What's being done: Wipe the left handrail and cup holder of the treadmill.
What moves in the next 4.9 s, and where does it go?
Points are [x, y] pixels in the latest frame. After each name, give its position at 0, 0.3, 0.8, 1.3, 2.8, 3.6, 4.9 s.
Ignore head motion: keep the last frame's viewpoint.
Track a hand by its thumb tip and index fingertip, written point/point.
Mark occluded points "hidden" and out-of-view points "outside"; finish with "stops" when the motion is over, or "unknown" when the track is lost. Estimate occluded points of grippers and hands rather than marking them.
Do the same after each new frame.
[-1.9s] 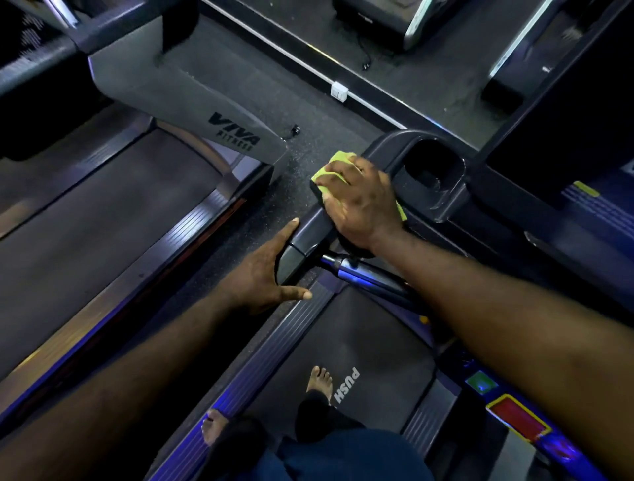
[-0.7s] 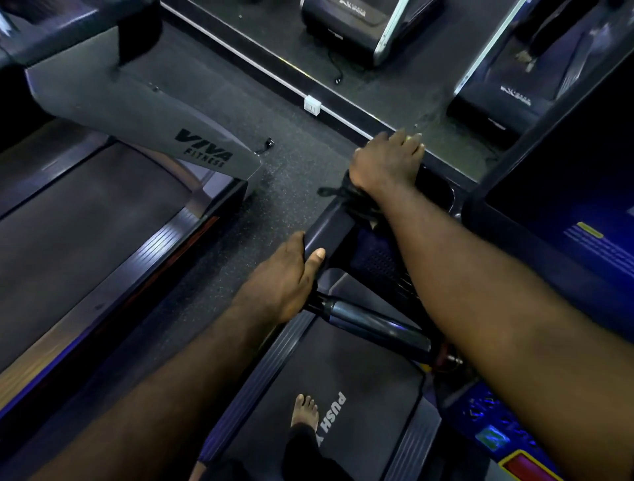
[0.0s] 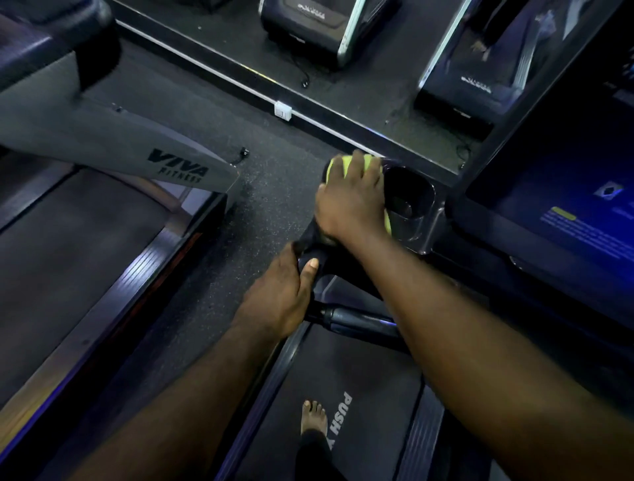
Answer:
yellow-green cloth with black trim: [357, 183] [357, 179] [356, 179] [370, 169] [368, 186] [369, 244] [417, 253]
left hand: [315, 259]/[304, 249] [314, 259]/[296, 241] [314, 258]/[298, 247] [314, 259]/[297, 245] [319, 256]/[301, 246] [318, 266]/[300, 259] [325, 280]/[299, 262]
right hand: [330, 189]/[350, 166] [354, 155]/[364, 157] [350, 157]/[360, 157] [351, 165]/[370, 151] [352, 179]/[370, 156] [371, 293]/[344, 263] [400, 307]/[403, 304]

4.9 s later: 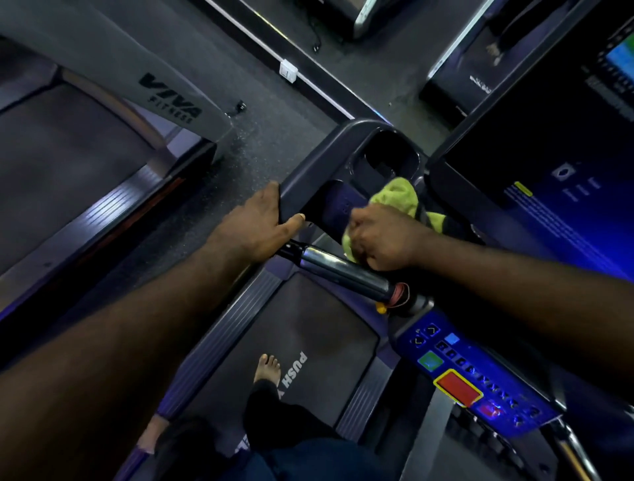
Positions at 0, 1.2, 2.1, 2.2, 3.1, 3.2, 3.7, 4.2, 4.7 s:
yellow-green cloth with black trim: [392, 210] [367, 191] [413, 279] [411, 278] [381, 181] [382, 182] [369, 167] [380, 160] [379, 178]
left hand: [304, 218]/[282, 200] [308, 212]/[279, 187] [312, 220]/[281, 198] [313, 222]/[281, 195] [307, 211]/[277, 176] [308, 205]/[279, 171] [331, 140]/[329, 153] [325, 142]/[324, 156] [326, 142]/[323, 158]
right hand: [367, 256]/[370, 257] [336, 235]/[339, 232] [377, 265]/[387, 260] [377, 263]/[379, 263] [349, 191]/[378, 161] [334, 211]/[381, 172] [365, 155]/[374, 153] [368, 155]/[388, 134] [366, 171]/[368, 180]

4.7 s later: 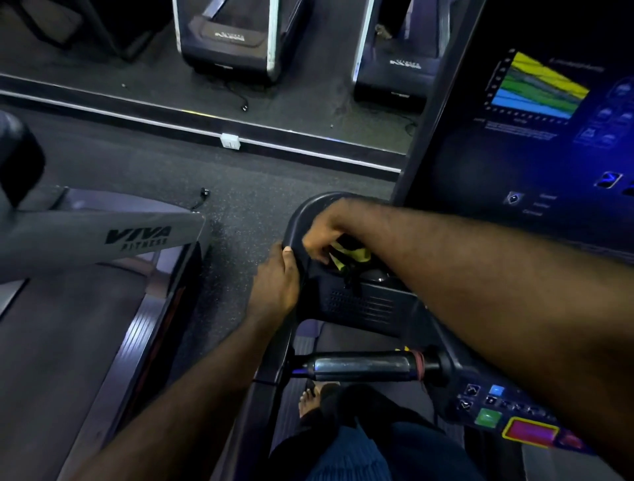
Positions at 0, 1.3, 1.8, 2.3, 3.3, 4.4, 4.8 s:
yellow-green cloth with black trim: [350, 255] [351, 214] [363, 219] [367, 245] [319, 199] [334, 219] [346, 234]
right hand: [335, 257]/[341, 260] [336, 265]/[337, 208] [350, 246]/[344, 225] [327, 236]/[337, 239] [330, 184]/[319, 182] [326, 209]/[332, 197] [354, 244]/[358, 233]

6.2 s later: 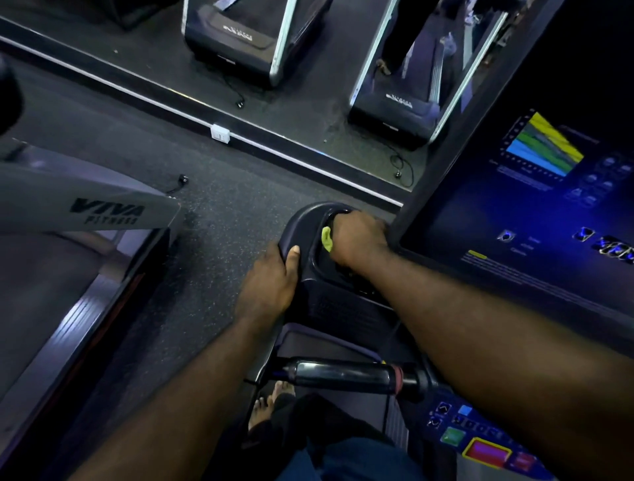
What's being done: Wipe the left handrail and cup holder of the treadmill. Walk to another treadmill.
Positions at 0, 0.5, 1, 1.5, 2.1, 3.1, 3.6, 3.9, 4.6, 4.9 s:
yellow-green cloth with black trim: [335, 240] [365, 228] [345, 228] [323, 227] [311, 253] [380, 303] [346, 325] [342, 330] hidden hidden
left hand: [296, 246]/[282, 257] [298, 245]/[285, 253] [298, 247]/[284, 258] [296, 246]/[283, 256] [295, 256]/[288, 258] [349, 372]/[325, 374] [349, 377]/[322, 360] [350, 418]/[318, 377] unknown
right hand: [338, 241]/[342, 235] [321, 260]/[323, 237] unknown

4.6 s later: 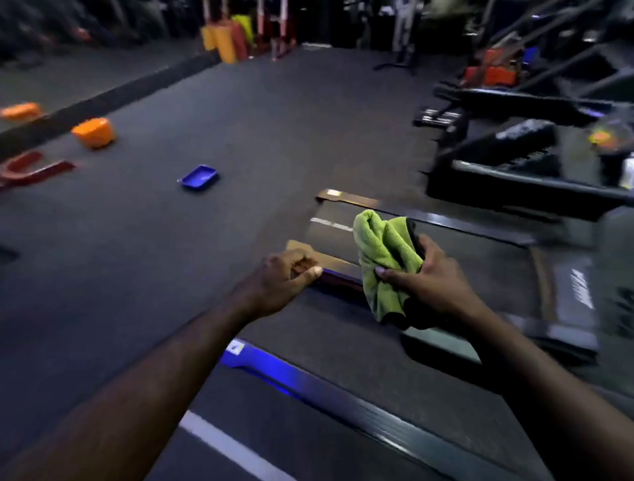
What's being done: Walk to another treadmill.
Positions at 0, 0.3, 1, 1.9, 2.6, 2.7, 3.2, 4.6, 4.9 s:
yellow-green cloth with black trim: [390, 266] [179, 268] outside [116, 151] [225, 126] [233, 124] [293, 115] [435, 81] [473, 69]
left hand: [304, 271]/[305, 270] [120, 284]/[124, 282] outside [67, 158]/[67, 152] [201, 111]/[207, 111] [215, 108]/[222, 109] [286, 96]/[293, 99] [448, 71]/[454, 68] [481, 63]/[486, 61]
right hand: [361, 275]/[381, 243] [169, 279]/[185, 251] outside [109, 156]/[119, 147] [219, 124]/[234, 120] [227, 120]/[243, 119] [297, 107]/[304, 109] [444, 79]/[447, 79] [480, 65]/[482, 68]

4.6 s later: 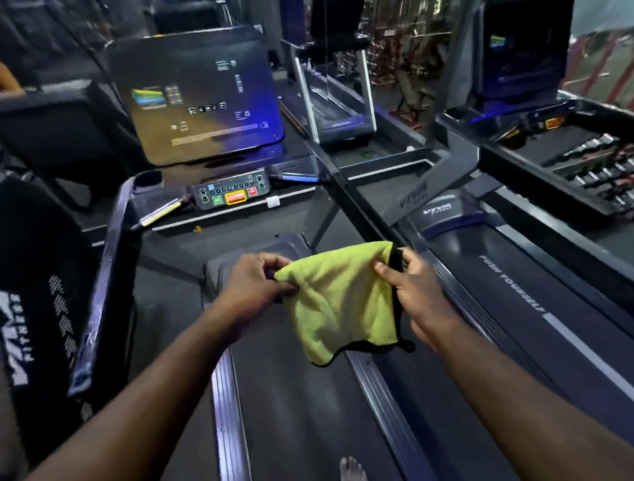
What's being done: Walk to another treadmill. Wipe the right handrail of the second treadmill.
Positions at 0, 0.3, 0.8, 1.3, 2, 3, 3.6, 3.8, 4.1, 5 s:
yellow-green cloth with black trim: [345, 300] [326, 229] [293, 167] [344, 184] [409, 253] [404, 239] [395, 232] [397, 238] [383, 221] [356, 189]
left hand: [294, 289]/[298, 273] [325, 212]/[313, 209] [306, 142]/[298, 153] [347, 167]/[344, 177] [364, 223]/[377, 209] [363, 214]/[371, 201] [353, 212]/[358, 197] [347, 209]/[351, 194] [338, 207]/[339, 193] [320, 192]/[319, 177]
right hand: [374, 263]/[377, 256] [332, 212]/[343, 208] [302, 167]/[310, 146] [332, 198]/[354, 167] [409, 234]/[423, 243] [389, 236]/[404, 230] [380, 231]/[391, 213] [379, 236]/[390, 220] [368, 222]/[378, 210] [344, 192]/[350, 182]

